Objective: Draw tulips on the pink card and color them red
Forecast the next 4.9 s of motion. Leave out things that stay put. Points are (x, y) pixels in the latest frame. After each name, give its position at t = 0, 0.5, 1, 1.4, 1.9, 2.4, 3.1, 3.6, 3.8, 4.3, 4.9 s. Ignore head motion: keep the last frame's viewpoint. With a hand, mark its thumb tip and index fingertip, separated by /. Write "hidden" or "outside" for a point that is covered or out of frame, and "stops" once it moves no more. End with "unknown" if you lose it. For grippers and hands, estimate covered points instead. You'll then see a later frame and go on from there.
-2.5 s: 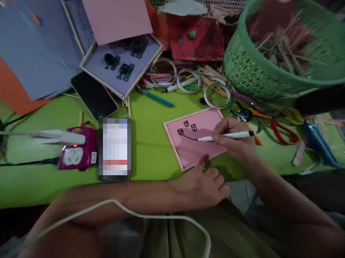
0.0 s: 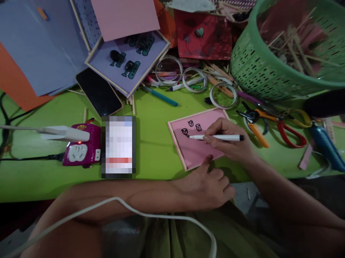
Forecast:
white marker with black tip: (216, 137) (221, 138) (227, 138) (231, 139) (234, 138) (234, 137) (235, 127) (224, 121) (221, 122) stops
right hand: (200, 138)/(209, 138) (203, 139)/(213, 140) (208, 138)/(218, 141) (211, 137)/(221, 142) (214, 137)/(224, 141) (216, 135)/(225, 139) (221, 128)/(225, 125) (208, 121)/(214, 124) (206, 123)/(213, 125) stops

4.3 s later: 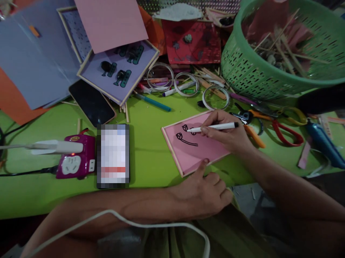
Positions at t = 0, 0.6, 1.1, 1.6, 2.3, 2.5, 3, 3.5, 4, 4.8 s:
white marker with black tip: (213, 128) (213, 128) (215, 129) (218, 130) (223, 133) (224, 134) (225, 134) (221, 127) (216, 126) (215, 126)
right hand: (197, 129)/(206, 130) (197, 129)/(206, 130) (199, 130)/(209, 131) (201, 132)/(210, 132) (204, 134)/(215, 136) (205, 135)/(216, 137) (204, 135)/(217, 138) (205, 128)/(213, 129) (201, 127)/(209, 128) (199, 126)/(208, 128)

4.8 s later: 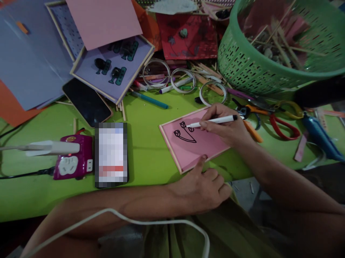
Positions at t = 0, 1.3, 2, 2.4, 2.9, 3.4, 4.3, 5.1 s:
white marker with black tip: (212, 122) (213, 122) (216, 124) (218, 124) (219, 124) (219, 125) (222, 127) (224, 128)
right hand: (196, 123)/(205, 125) (197, 125)/(207, 126) (200, 125)/(210, 128) (200, 126)/(210, 128) (202, 125)/(211, 127) (201, 126)/(211, 128) (202, 128)/(214, 131) (203, 130)/(216, 133)

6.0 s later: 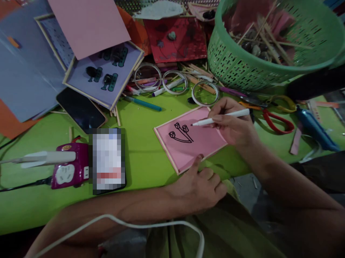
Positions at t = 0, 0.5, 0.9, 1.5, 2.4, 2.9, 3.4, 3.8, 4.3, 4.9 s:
white marker with black tip: (221, 118) (218, 124) (217, 125) (216, 127) (215, 126) (215, 126) (216, 128) (218, 130) (219, 131) (218, 125)
right hand: (210, 116)/(214, 118) (201, 125)/(210, 123) (200, 126)/(210, 127) (200, 129)/(209, 129) (199, 128)/(209, 129) (200, 129)/(208, 129) (200, 130)/(210, 130) (199, 131)/(212, 132) (202, 133)/(213, 135) (202, 126)/(210, 127)

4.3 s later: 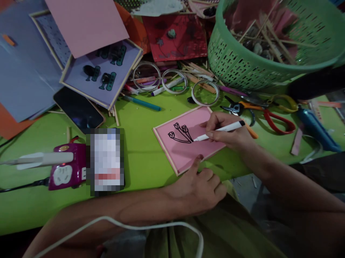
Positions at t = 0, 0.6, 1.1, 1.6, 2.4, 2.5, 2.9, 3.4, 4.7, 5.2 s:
white marker with black tip: (219, 132) (218, 125) (216, 125) (216, 126) (219, 129) (219, 130) (220, 131) (221, 130) (217, 133) (221, 128)
right hand: (201, 133)/(212, 135) (202, 126)/(210, 128) (199, 127)/(210, 128) (198, 127)/(209, 128) (201, 131)/(212, 133) (201, 131)/(213, 133) (201, 133)/(212, 135) (203, 133)/(212, 134) (199, 135)/(209, 135) (210, 130)/(214, 129)

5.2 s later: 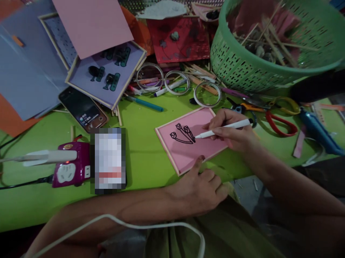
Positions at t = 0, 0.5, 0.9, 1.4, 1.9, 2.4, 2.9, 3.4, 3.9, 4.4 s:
white marker with black tip: (224, 129) (236, 118) (238, 116) (244, 116) (245, 117) (246, 117) (238, 119) (216, 130) (216, 130) (220, 124)
left hand: (217, 189)/(215, 187) (216, 188)/(210, 190) (216, 190)/(210, 191) (218, 194)/(214, 197) (219, 195)/(214, 198) (220, 196)/(215, 197) (221, 196)/(214, 197) (221, 197)/(215, 196) stops
right hand: (213, 131)/(216, 130) (228, 113)/(232, 119) (234, 109)/(234, 117) (243, 108)/(241, 117) (246, 109)/(242, 116) (251, 109)/(244, 118) (237, 116)/(230, 118) (200, 133)/(207, 131) (201, 132)/(207, 130) (209, 124)/(212, 123)

